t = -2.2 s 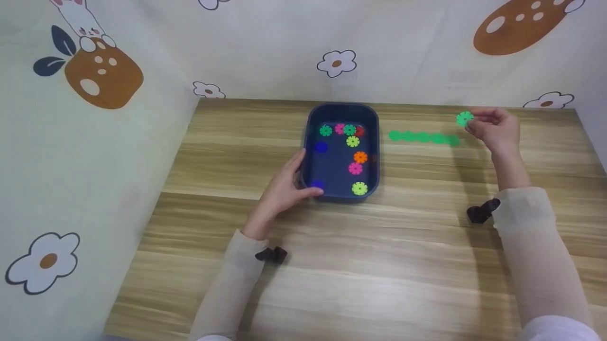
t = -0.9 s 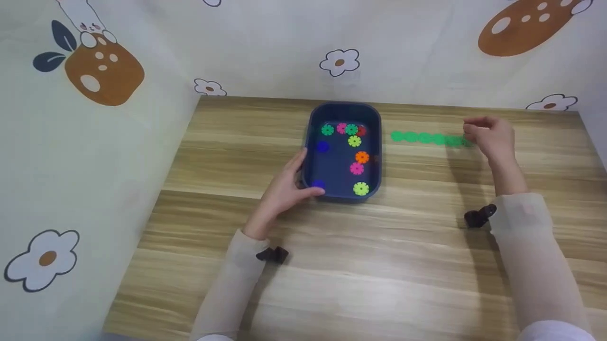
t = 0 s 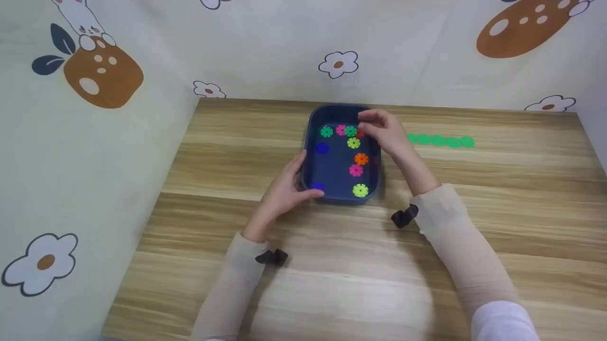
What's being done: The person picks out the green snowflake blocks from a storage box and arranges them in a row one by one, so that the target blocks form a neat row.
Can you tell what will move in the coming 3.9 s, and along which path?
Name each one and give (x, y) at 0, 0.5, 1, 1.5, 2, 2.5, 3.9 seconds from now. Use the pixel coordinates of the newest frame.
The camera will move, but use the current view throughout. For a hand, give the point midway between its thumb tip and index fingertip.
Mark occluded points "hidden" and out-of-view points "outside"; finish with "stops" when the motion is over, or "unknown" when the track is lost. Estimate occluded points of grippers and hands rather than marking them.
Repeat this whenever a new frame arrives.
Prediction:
green snowflake block: (351, 131) (342, 136) (334, 141) (332, 146) (329, 148) (327, 142) (474, 133)
right hand: (357, 122) (341, 128) (332, 143) (331, 147) (327, 144) (326, 138) (477, 134)

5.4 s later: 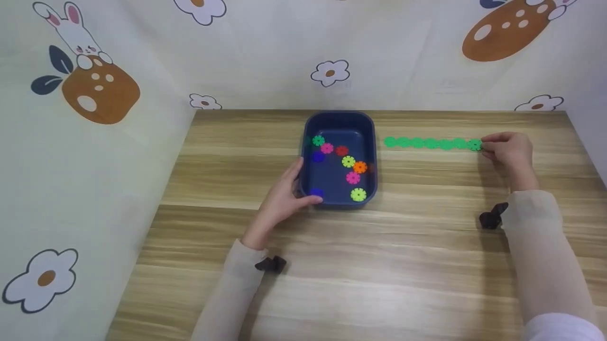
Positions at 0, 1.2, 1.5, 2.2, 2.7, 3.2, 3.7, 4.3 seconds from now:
green snowflake block: (318, 141) (318, 141) (318, 141) (318, 141) (318, 141) (318, 141) (310, 149) (307, 155)
right hand: (478, 145) (440, 128) (413, 124) (347, 127) (323, 132) (316, 141) (307, 152) (304, 160)

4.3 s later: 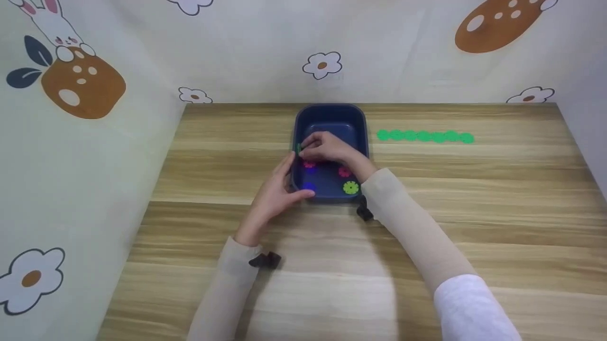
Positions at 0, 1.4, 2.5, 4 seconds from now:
green snowflake block: (300, 149) (305, 153) (307, 139) (466, 114)
right hand: (297, 154) (301, 153) (306, 138) (465, 112)

